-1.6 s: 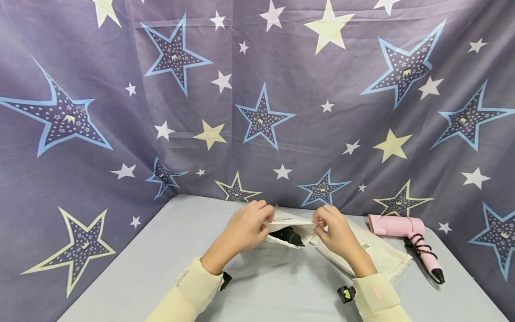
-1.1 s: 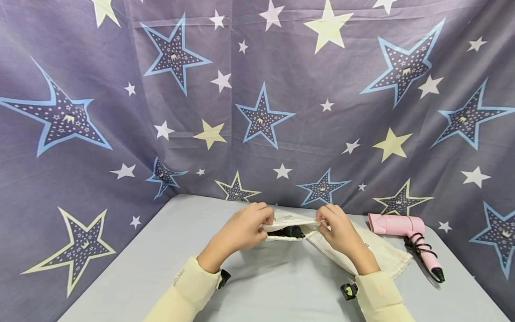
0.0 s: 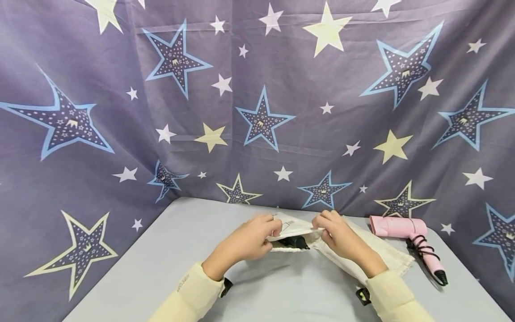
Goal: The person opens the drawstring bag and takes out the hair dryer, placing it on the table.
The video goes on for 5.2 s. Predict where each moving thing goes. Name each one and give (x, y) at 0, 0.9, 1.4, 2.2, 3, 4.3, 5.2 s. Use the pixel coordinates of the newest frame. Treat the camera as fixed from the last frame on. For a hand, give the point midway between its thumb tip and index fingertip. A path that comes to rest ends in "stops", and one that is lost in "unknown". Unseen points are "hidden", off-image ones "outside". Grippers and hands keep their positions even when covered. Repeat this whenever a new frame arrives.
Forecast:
cream drawstring hair dryer bag: (290, 229) (279, 240) (278, 239) (278, 238) (277, 240) (276, 244) (265, 242)
dark green hair dryer: (292, 241) (305, 270) (305, 270) (302, 272) (294, 266) hidden (293, 255)
left hand: (262, 238) (270, 263) (271, 265) (273, 261) (267, 254) (240, 236) (223, 222)
right hand: (312, 228) (313, 254) (312, 258) (296, 274) (285, 263) (287, 260) (293, 256)

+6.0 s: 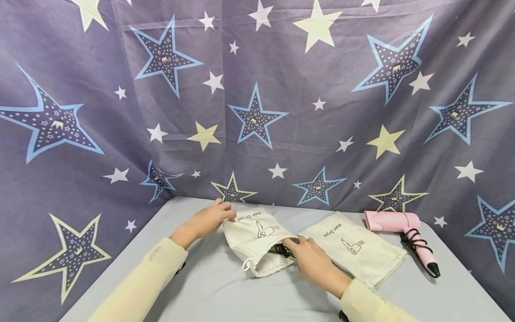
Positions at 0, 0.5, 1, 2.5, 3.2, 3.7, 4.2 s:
dark green hair dryer: (282, 250) (284, 251) (283, 251) (277, 247) (273, 255) stops
left hand: (222, 218) (216, 216) (230, 232) (215, 219) (214, 226) (245, 215) (251, 218)

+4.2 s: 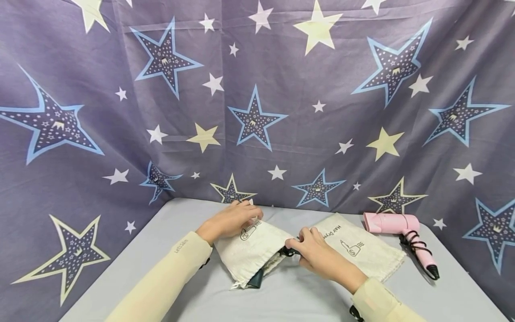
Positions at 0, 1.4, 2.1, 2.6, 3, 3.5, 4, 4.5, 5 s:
cream drawstring hair dryer bag: (249, 245) (240, 254) (235, 253) (231, 252) (231, 251) (226, 242) (225, 242) (229, 243) (231, 247)
dark green hair dryer: (272, 259) (269, 249) (268, 248) (270, 247) (270, 246) (270, 246) (271, 246) (282, 243) (289, 222)
left hand: (251, 220) (248, 224) (242, 221) (235, 220) (240, 221) (239, 266) (232, 268) (231, 269) (226, 274)
right hand: (289, 250) (290, 250) (290, 252) (296, 251) (296, 251) (297, 252) (298, 252) (311, 250) (314, 235)

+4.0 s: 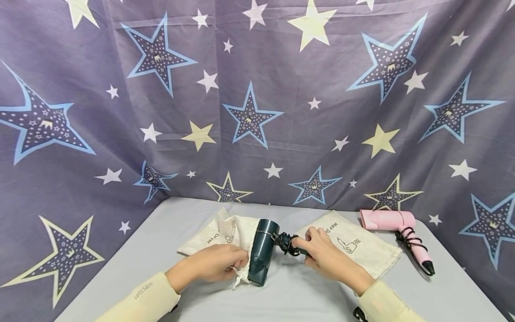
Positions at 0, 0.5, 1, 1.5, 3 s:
dark green hair dryer: (268, 244) (278, 242) (286, 220) (279, 206) (274, 211)
left hand: (228, 267) (227, 268) (223, 274) (219, 275) (214, 278)
right hand: (294, 250) (307, 248) (311, 233) (294, 219) (282, 229)

